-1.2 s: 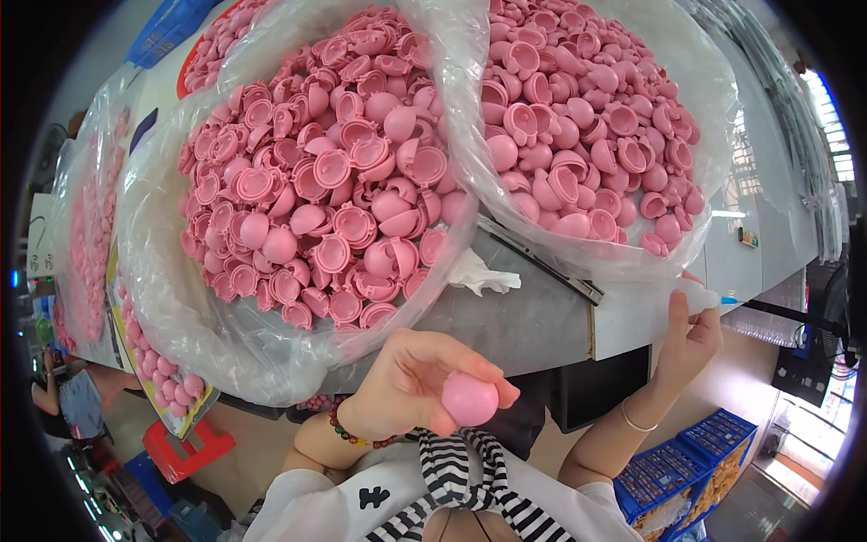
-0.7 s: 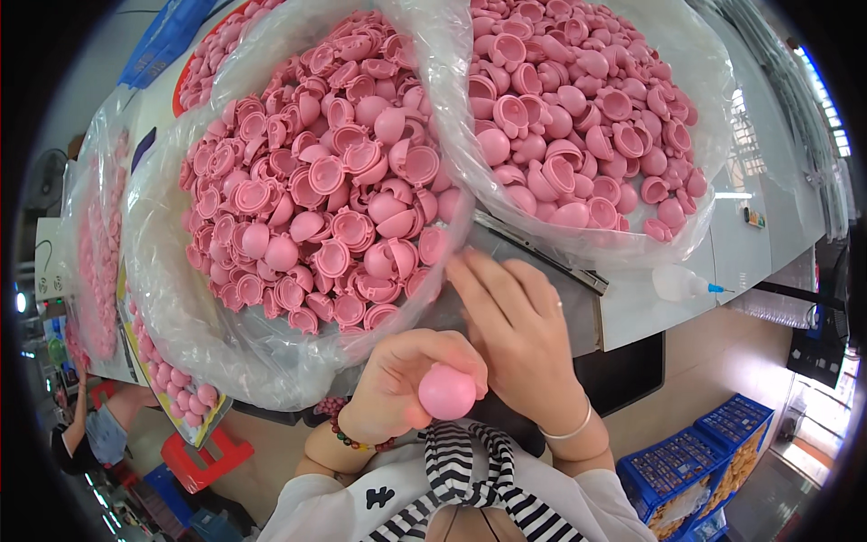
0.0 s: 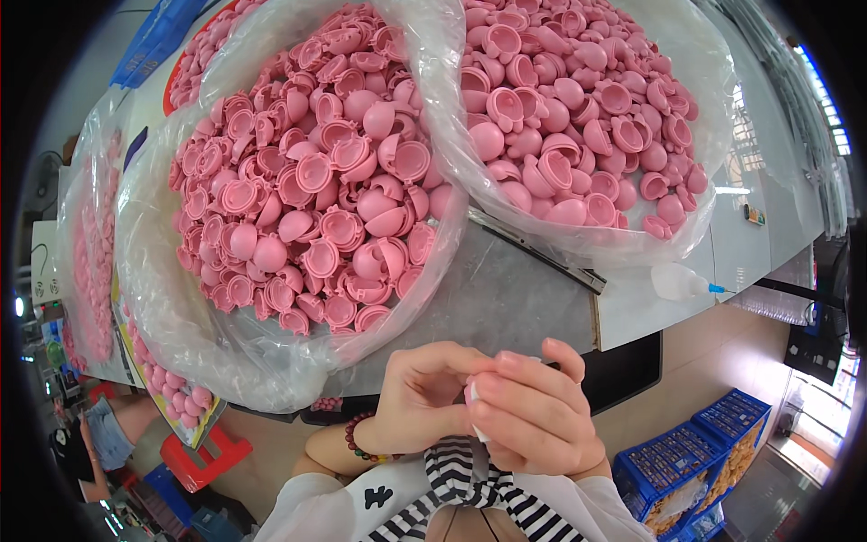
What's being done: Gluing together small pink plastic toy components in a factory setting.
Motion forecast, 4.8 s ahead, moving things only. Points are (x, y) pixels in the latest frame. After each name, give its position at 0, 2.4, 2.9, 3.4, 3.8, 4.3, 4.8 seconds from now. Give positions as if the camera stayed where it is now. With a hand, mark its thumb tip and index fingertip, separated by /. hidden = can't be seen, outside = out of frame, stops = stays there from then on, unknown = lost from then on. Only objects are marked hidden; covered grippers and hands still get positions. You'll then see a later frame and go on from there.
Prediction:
clear glue bottle with blue tip: (679, 282) (630, 375) (606, 431) (610, 425) (609, 420) (737, 259) (733, 257)
white tissue: (477, 411) (486, 251) stops
pink half shell: hidden (494, 384) (505, 363) (505, 370) (492, 359) (490, 364) (489, 372)
left hand: (476, 424)/(482, 364) (493, 416)/(489, 367) (486, 396)/(499, 333) (488, 404)/(501, 343) (485, 393)/(487, 342) (454, 375)/(486, 306) (478, 409)/(484, 351)
right hand: (488, 415)/(474, 407) (629, 405)/(622, 326) (572, 496)/(585, 393) (598, 497)/(595, 383) (579, 468)/(591, 381) (729, 265)/(752, 259) (608, 225)/(610, 189)

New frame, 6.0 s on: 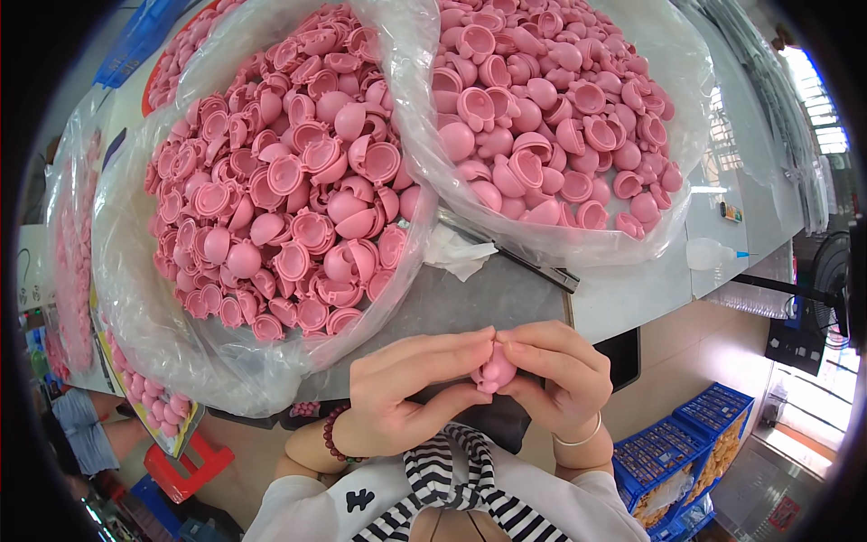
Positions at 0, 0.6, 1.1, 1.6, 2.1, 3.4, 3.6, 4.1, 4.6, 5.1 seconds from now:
clear glue bottle with blue tip: (710, 253) (710, 253) (710, 253) (716, 262) (525, 330) (491, 294) (521, 349) (516, 375) (532, 427) (592, 387)
pink half shell: (486, 371) (475, 384) (432, 377) (436, 400) (430, 415) (350, 417) (119, 425) hidden hidden hidden
pink half shell with ears: (499, 366) (483, 375) (430, 378) (433, 402) (426, 417) (347, 418) (119, 425) hidden hidden hidden
pink half shell: hidden hidden hidden hidden hidden hidden hidden hidden (436, 391) (468, 366)
left hand: (482, 391)/(483, 344) (485, 411)/(488, 351) (375, 406)/(466, 361) (416, 449)/(459, 379) (442, 451)/(435, 392) (352, 456)/(319, 405) (129, 415)/(108, 404) (233, 339)/(218, 326) (411, 403)/(417, 385) (456, 394)/(466, 334)
right hand: (492, 381)/(504, 346) (494, 387)/(496, 382) (730, 280)/(755, 287) (706, 250)/(716, 241) (506, 341)/(522, 297) (505, 291)/(507, 258) (564, 327)/(556, 285) (557, 369)/(548, 311) (553, 442)/(524, 375) (591, 412)/(596, 335)

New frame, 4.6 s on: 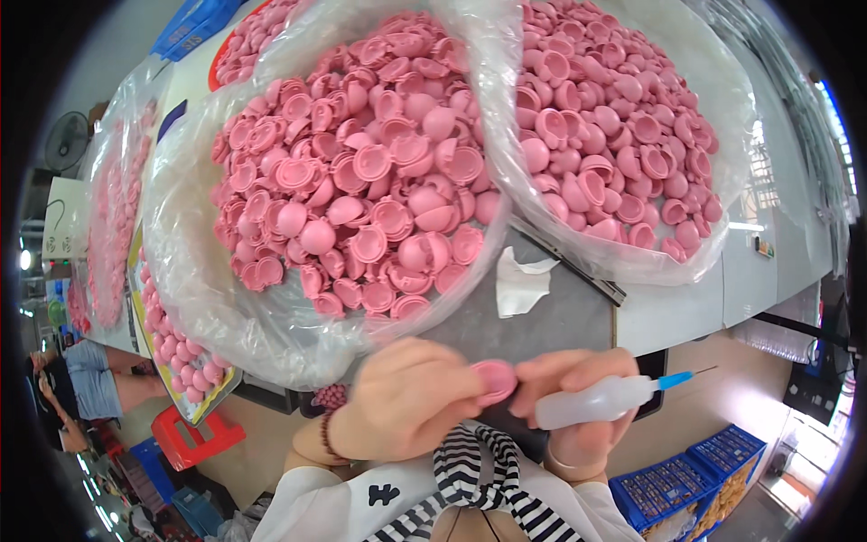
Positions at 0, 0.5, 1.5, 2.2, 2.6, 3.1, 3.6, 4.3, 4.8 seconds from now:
clear glue bottle with blue tip: (596, 401) (638, 380) (641, 411) (645, 409) (644, 400) (747, 292) (742, 280) stops
pink half shell: (493, 381) (525, 360) (537, 365) (537, 366) (522, 363) (529, 364) (535, 370) (526, 362) (535, 374)
pink half shell with ears: (642, 236) (642, 236) (642, 236) (642, 236) (642, 236) (642, 236) (640, 237) (553, 330) (551, 370)
left hand: (467, 391)/(477, 372) (510, 386)/(527, 330) (514, 397)/(535, 337) (522, 405)/(527, 338) (511, 395)/(523, 340) (506, 381)/(523, 320) (516, 405)/(536, 340) (514, 394)/(515, 321) (526, 390)/(541, 342)
right hand: (598, 432)/(577, 371) (631, 410)/(639, 343) (631, 489)/(619, 383) (633, 488)/(627, 374) (632, 471)/(617, 371) (741, 296)/(762, 293) (650, 246)/(662, 230) (560, 350)/(565, 323) (553, 377)/(564, 357)

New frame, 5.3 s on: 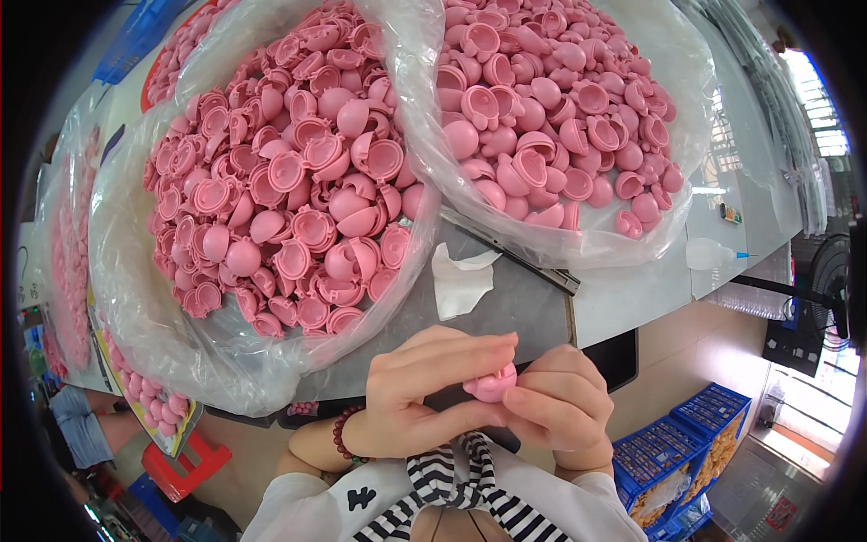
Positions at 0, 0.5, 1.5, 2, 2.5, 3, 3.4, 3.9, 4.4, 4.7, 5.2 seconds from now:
clear glue bottle with blue tip: (710, 253) (710, 253) (699, 312) (657, 352) (656, 384) (665, 396) (657, 401) (653, 407) stops
pink half shell: (488, 388) (487, 384) (128, 363) hidden hidden hidden hidden hidden hidden hidden hidden
pink half shell with ears: (496, 379) (495, 377) (131, 361) hidden hidden hidden hidden hidden hidden hidden hidden
left hand: (501, 412)/(506, 344) (494, 415)/(507, 362) (139, 377)/(123, 358) (266, 322)/(243, 295) (560, 446)/(581, 361) (549, 433)/(571, 388) (551, 425)/(572, 395) (551, 428)/(568, 401) (550, 431)/(564, 403) (554, 431)/(566, 404) (553, 438)/(566, 408)
right hand: (497, 391)/(505, 382) (494, 397)/(502, 394) (706, 298)/(709, 281) (691, 364)/(652, 291) (700, 403)/(651, 341) (701, 407)/(662, 369) (698, 408)/(658, 377) (696, 413)/(664, 390) (696, 420)/(669, 394) stops

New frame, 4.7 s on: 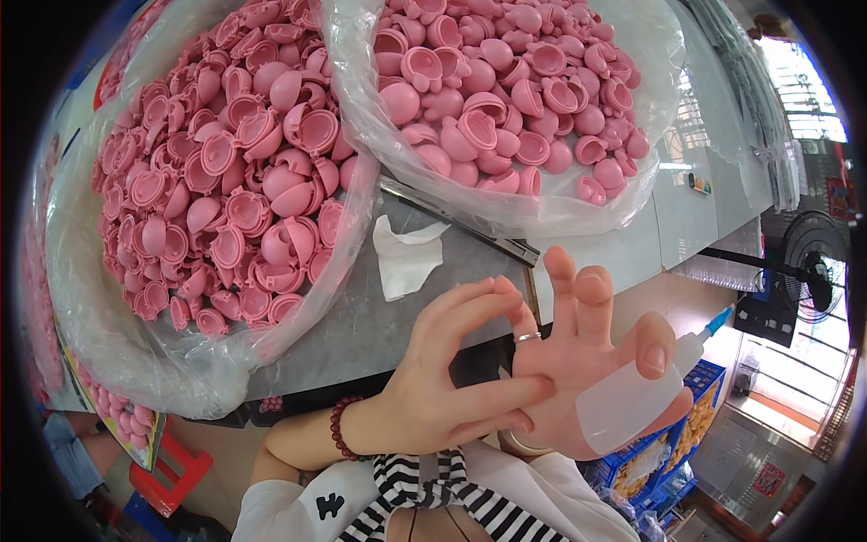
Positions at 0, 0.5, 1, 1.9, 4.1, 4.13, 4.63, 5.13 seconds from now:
clear glue bottle with blue tip: (637, 398) (632, 401) (635, 390) (657, 324) (598, 362) (599, 363) (601, 360) (617, 407)
pink half shell: hidden hidden hidden (172, 394) (424, 363) (422, 361) (424, 364) (453, 361)
left hand: (523, 417)/(533, 387) (522, 424)/(533, 392) (525, 422)/(530, 386) (180, 383)/(160, 380) (450, 393)/(462, 328) (447, 395)/(460, 327) (395, 357)/(437, 330) (436, 389)/(449, 310)
right hand: (684, 400)/(650, 379) (680, 402)/(647, 382) (685, 395)/(657, 373) (692, 342)/(661, 270) (632, 385)/(607, 310) (631, 385)/(608, 311) (625, 383)/(602, 314) (623, 485)/(615, 369)

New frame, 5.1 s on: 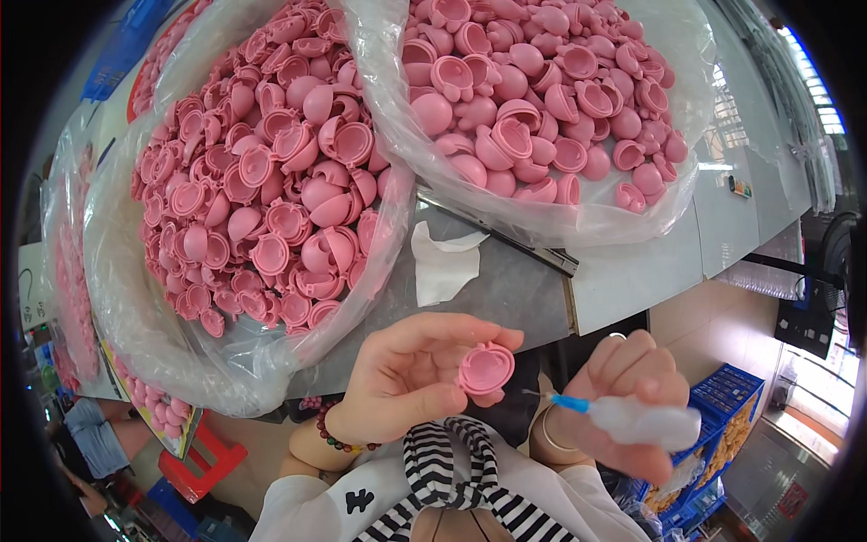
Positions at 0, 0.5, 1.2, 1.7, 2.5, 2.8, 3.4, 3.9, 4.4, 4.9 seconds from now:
clear glue bottle with blue tip: (642, 421) (583, 437) (594, 422) (709, 324) (718, 251) (719, 216) stops
pink half shell: (485, 369) (485, 367) (478, 369) (477, 349) (462, 374) (439, 364) (479, 364) (493, 361) (501, 360) (496, 375)
pink half shell with ears: (630, 196) (630, 196) (630, 196) (630, 196) (641, 178) (485, 320) (491, 357) (504, 352) (504, 349) (501, 369)
left hand: (467, 395)/(483, 318) (463, 403)/(468, 324) (457, 407)/(473, 337) (448, 389)/(462, 309) (438, 412)/(458, 336) (417, 407)/(427, 323) (475, 381)/(474, 334) (487, 383)/(493, 339) (503, 395)/(503, 332) (500, 408)/(503, 342)
right hand: (642, 501)/(643, 383) (556, 501)/(559, 392) (579, 486)/(576, 374) (711, 336)/(742, 309) (632, 214)/(644, 189) (496, 342)/(480, 305) (488, 374)/(499, 323) (495, 373)/(514, 324) (487, 367)/(521, 333) (504, 374)/(542, 350)

